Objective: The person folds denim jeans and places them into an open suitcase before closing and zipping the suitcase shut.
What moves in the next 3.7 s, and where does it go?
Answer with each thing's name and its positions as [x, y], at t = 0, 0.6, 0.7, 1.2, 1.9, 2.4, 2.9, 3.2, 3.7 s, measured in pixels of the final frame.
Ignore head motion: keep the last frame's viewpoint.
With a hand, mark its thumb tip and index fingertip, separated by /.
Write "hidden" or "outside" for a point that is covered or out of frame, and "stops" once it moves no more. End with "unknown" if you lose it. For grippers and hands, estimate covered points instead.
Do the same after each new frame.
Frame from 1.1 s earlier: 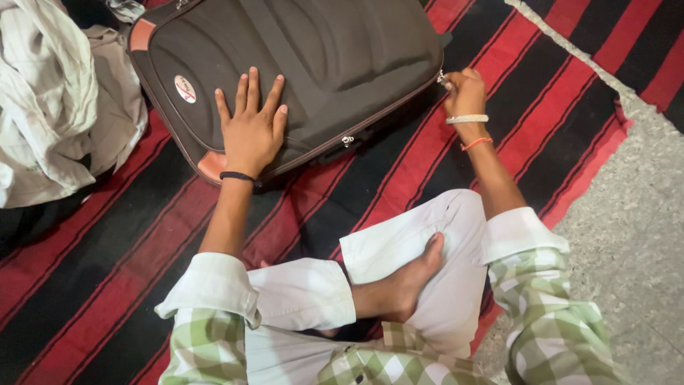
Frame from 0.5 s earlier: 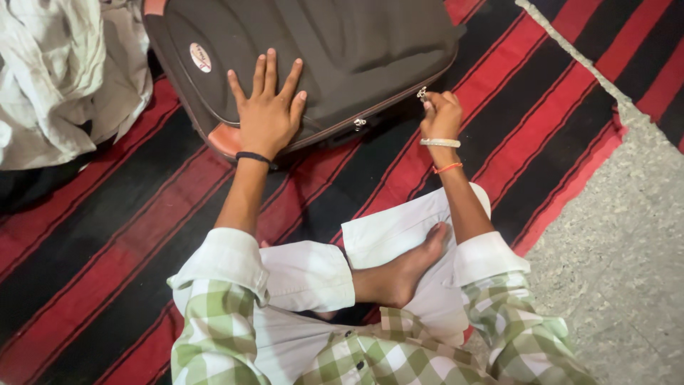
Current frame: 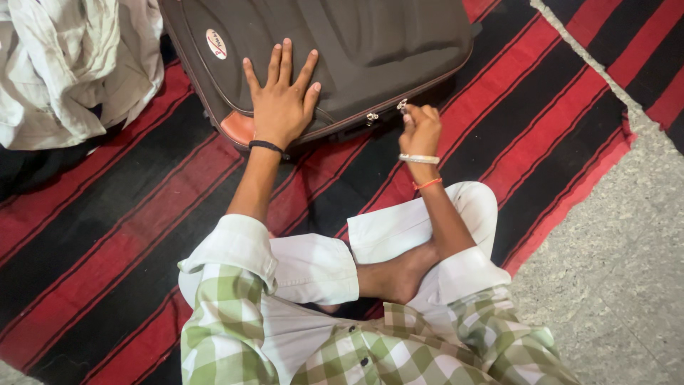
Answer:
silver suitcase zipper pull: [403, 106] [372, 117] [370, 118] [372, 120] [390, 125] stops
left hand: [316, 85]/[314, 51] [317, 82]/[314, 48] [316, 82]/[314, 48] [317, 95]/[309, 56] [326, 175]/[312, 141] [350, 220]/[333, 196] [349, 224]/[335, 204] stops
right hand: [408, 115]/[406, 106] [377, 128]/[375, 118] [376, 128]/[374, 118] [374, 124]/[376, 116] [380, 199]/[378, 196] [371, 223]/[370, 219] [368, 232]/[368, 228] stops

